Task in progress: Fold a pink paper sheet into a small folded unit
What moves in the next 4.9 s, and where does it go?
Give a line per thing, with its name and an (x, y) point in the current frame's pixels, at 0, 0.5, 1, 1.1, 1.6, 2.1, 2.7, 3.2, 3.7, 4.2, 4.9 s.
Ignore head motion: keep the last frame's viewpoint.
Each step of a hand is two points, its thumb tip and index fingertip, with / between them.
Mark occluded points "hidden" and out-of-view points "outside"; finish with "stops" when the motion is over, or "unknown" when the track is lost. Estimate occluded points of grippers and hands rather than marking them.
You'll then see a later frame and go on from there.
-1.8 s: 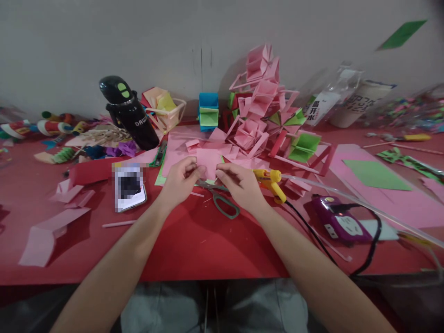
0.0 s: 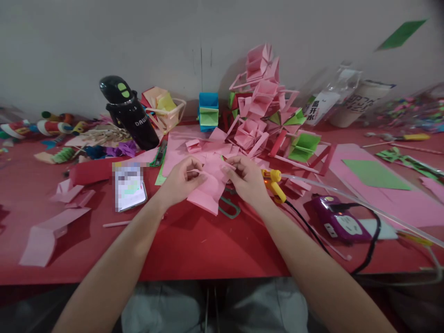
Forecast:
folded pink paper sheet: (210, 184) (210, 182) (211, 180) (212, 182) (214, 182) (213, 177) (214, 175) (221, 183) (220, 188) (210, 179) (207, 179)
left hand: (209, 177)/(202, 171) (206, 177)/(206, 171) (207, 177)/(202, 165) (207, 176)/(205, 165) (208, 177)/(210, 172) (209, 172)/(210, 167) (209, 170)/(208, 161) (212, 175)/(216, 168) (217, 176)/(216, 176) (206, 162)/(201, 173) (205, 171)/(201, 167)
right hand: (223, 168)/(226, 166) (224, 168)/(224, 171) (216, 175)/(217, 177) (215, 176)/(214, 178) (217, 174)/(218, 182) (212, 182)/(218, 187) (221, 171)/(221, 174) (227, 177)/(227, 165) (221, 181)/(223, 178) (213, 182)/(216, 169) (216, 183)/(216, 165)

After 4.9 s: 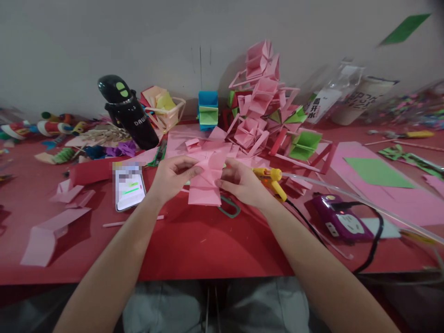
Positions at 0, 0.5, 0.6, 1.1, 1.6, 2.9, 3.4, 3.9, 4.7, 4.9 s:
left hand: (204, 170)/(200, 166) (200, 165)/(196, 163) (199, 164)/(195, 162) (201, 165)/(197, 161) (206, 171)/(203, 164) (206, 169)/(203, 164) (203, 166)/(202, 161) (209, 175)/(203, 161) (200, 165)/(196, 155) (199, 164)/(195, 156)
right hand: (215, 182)/(215, 165) (216, 184)/(216, 161) (216, 184)/(216, 160) (217, 176)/(217, 164) (218, 171)/(222, 174) (218, 171)/(222, 176) (211, 180)/(218, 170) (210, 182)/(215, 168) (210, 180)/(217, 173) (212, 179)/(216, 171)

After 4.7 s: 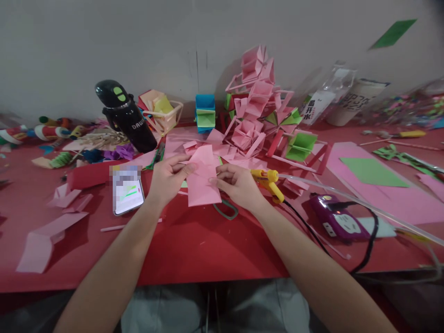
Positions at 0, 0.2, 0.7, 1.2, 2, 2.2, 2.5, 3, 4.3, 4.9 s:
folded pink paper sheet: (203, 177) (204, 177) (206, 174) (210, 178) (208, 161) (207, 166) (212, 175) stops
left hand: (198, 168)/(194, 158) (197, 166)/(193, 159) (197, 165)/(193, 159) (195, 169)/(199, 164) (207, 172)/(192, 151) (199, 168)/(185, 146) (207, 176)/(205, 171) (196, 170)/(202, 167) (205, 176)/(204, 173) (204, 173)/(202, 174)
right hand: (208, 183)/(215, 175) (209, 182)/(213, 174) (212, 180)/(217, 171) (230, 172)/(220, 171) (216, 171)/(217, 170) (218, 173)/(220, 167) (216, 175)/(216, 173) (219, 176)/(211, 168) (210, 181)/(207, 171) (214, 172)/(215, 177)

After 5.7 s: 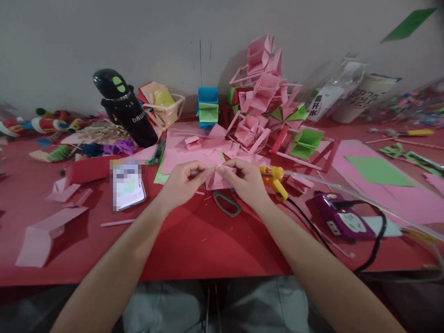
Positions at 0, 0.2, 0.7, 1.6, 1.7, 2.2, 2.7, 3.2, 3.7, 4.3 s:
left hand: (214, 172)/(212, 178) (216, 175)/(213, 182) (218, 177)/(213, 177) (216, 178)/(214, 171) (216, 181)/(215, 170) (215, 184)/(213, 168) (207, 176)/(212, 171) (211, 176)/(217, 170) stops
right hand: (218, 168)/(219, 172) (219, 167)/(222, 173) (217, 174)/(219, 163) (212, 179)/(221, 165) (212, 177)/(223, 164) (213, 173)/(228, 168) (213, 177)/(214, 173) (217, 174)/(223, 178) (217, 172)/(226, 177) (217, 171)/(227, 177)

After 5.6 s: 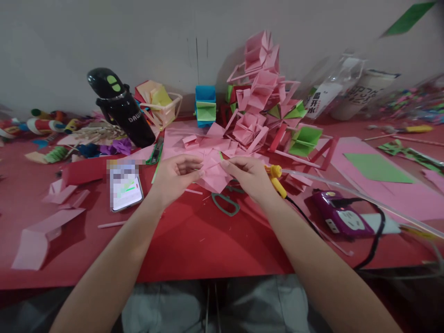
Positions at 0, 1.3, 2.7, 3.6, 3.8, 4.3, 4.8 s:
folded pink paper sheet: (214, 172) (216, 164) (204, 197) (205, 197) (204, 198) (208, 196) (207, 196)
left hand: (207, 173)/(203, 162) (208, 172)/(213, 167) (212, 177)/(208, 184) (214, 178)/(205, 181) (212, 180)/(206, 181) (215, 177)/(207, 176) (208, 171)/(206, 175)
right hand: (221, 163)/(223, 173) (222, 159)/(223, 158) (226, 182)/(206, 176) (226, 184)/(205, 178) (225, 185)/(206, 180) (216, 181)/(206, 179) (214, 180)/(208, 181)

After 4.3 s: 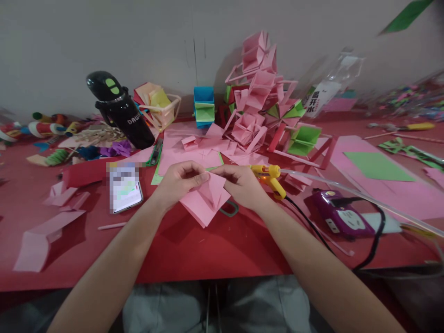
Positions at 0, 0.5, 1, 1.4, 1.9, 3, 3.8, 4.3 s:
folded pink paper sheet: (207, 197) (205, 196) (204, 173) (215, 175) (210, 174) (200, 168) (203, 158) (203, 166)
left hand: (213, 178)/(205, 176) (207, 172)/(205, 176) (191, 159)/(190, 166) (206, 177)/(204, 159) (203, 170)/(207, 170) (187, 154)/(193, 161) (202, 167)/(193, 143) unknown
right hand: (215, 181)/(205, 179) (213, 180)/(206, 182) (213, 172)/(213, 162) (217, 172)/(214, 168) (214, 176)/(210, 173) (220, 175)/(212, 177) (215, 165)/(215, 173) (217, 168)/(217, 175)

